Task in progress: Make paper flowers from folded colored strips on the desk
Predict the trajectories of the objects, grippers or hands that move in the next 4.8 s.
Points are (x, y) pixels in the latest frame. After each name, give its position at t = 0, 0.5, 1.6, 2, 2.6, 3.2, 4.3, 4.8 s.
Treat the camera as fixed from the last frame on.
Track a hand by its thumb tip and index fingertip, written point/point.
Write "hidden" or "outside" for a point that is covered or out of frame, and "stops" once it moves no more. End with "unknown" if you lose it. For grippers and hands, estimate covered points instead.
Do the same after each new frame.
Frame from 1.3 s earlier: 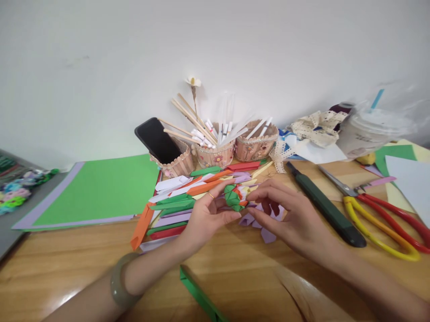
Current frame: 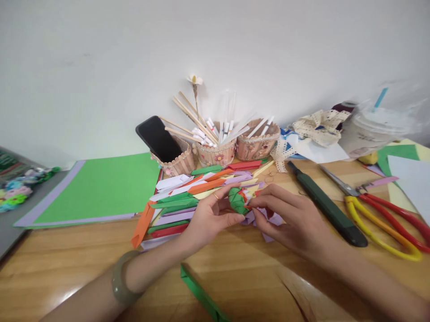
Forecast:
right hand: (255, 209)/(249, 209) (252, 207)/(243, 207) (252, 209)/(252, 217) (252, 210)/(253, 219) (251, 207)/(245, 209) (251, 210)/(253, 219) (250, 211)/(256, 218) (249, 208)/(251, 215)

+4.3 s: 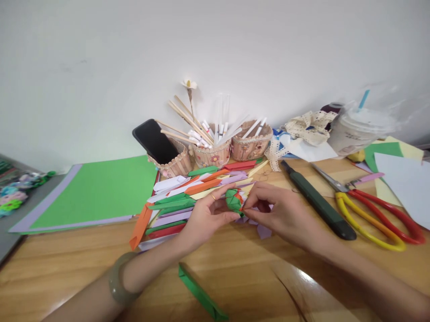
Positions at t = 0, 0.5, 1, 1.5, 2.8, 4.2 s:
multicolored folded paper flower: (235, 200) (233, 198) (229, 192) (229, 191) (234, 196) (233, 199)
left hand: (242, 217)/(237, 181) (241, 215)/(237, 181) (233, 204)/(225, 179) (232, 202)/(225, 179) (227, 197)/(233, 179) (240, 215)/(236, 180)
right hand: (245, 209)/(250, 216) (244, 206)/(246, 212) (252, 197)/(242, 193) (248, 210)/(236, 203) (253, 199)/(244, 194) (249, 205)/(242, 207)

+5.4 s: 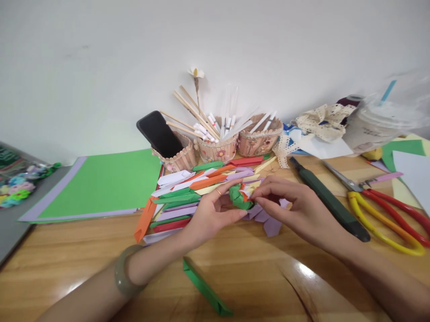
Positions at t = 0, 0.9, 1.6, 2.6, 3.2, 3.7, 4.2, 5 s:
left hand: (249, 213)/(244, 178) (248, 215)/(246, 179) (248, 216)/(243, 178) (250, 220)/(246, 180) (246, 215)/(240, 176) (251, 221)/(248, 182) (248, 216)/(246, 179) (242, 204)/(237, 175)
right hand: (257, 198)/(252, 205) (253, 202)/(254, 209) (253, 202)/(251, 206) (253, 207)/(255, 215) (253, 202)/(247, 207) (252, 206)/(255, 214) (253, 204)/(253, 211) (266, 199)/(253, 192)

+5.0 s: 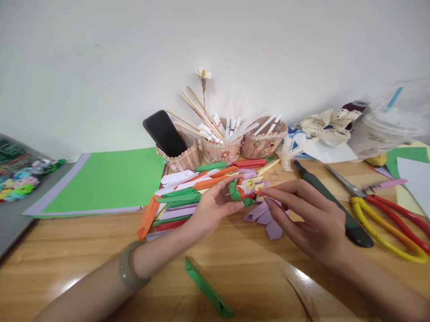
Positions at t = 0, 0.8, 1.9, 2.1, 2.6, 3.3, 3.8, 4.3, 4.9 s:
multicolored folded paper flower: (244, 191) (245, 194) (242, 197) (244, 197) (244, 198) (243, 195) (243, 197) (245, 200) (242, 197)
left hand: (247, 206)/(241, 177) (249, 208)/(247, 178) (245, 209)/(248, 177) (247, 212)/(248, 176) (244, 210)/(249, 178) (245, 208)/(247, 174) (244, 208)/(249, 177) (247, 212)/(252, 181) (246, 206)/(249, 177)
right hand: (271, 202)/(259, 195) (257, 210)/(256, 199) (262, 205)/(253, 202) (262, 204)/(254, 199) (262, 203)/(257, 204) (262, 202)/(257, 203) (262, 206)/(258, 212) (264, 209)/(256, 214) (257, 207)/(252, 213)

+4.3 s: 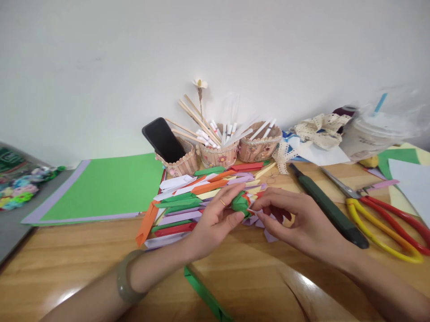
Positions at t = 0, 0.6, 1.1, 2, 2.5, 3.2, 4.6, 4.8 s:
right hand: (260, 212)/(253, 217) (253, 210)/(249, 216) (259, 209)/(252, 216) (260, 209)/(253, 213) (255, 214)/(251, 221) (253, 212)/(253, 223) (250, 214)/(252, 221) (249, 214)/(253, 222)

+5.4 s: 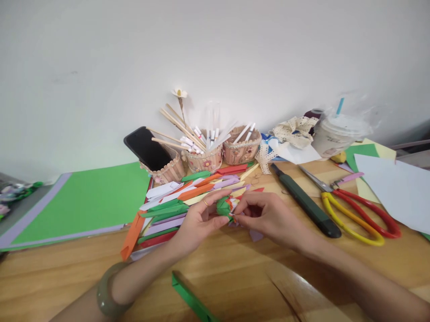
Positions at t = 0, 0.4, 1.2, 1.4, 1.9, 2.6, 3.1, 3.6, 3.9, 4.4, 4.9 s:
multicolored folded paper flower: (226, 207) (221, 200) (221, 200) (221, 201) (222, 203) (224, 204) (224, 203) (223, 202) (223, 203) (227, 210) (226, 208)
left hand: (230, 219)/(232, 191) (222, 208)/(224, 185) (222, 207)/(224, 185) (224, 211)/(226, 188) (227, 214)/(229, 190) (228, 212)/(230, 191) (219, 203)/(225, 184) (227, 214)/(226, 185) (228, 214)/(228, 186) (232, 222)/(235, 192) (231, 220)/(235, 193)
right hand: (233, 215)/(238, 223) (243, 204)/(232, 204) (242, 209)/(232, 206) (238, 209)/(229, 205) (239, 210)/(233, 208) (239, 213)/(236, 211) (241, 206)/(233, 203) (239, 203)/(233, 204) (238, 203)/(233, 206) (240, 211)/(240, 220) (242, 213)/(236, 219)

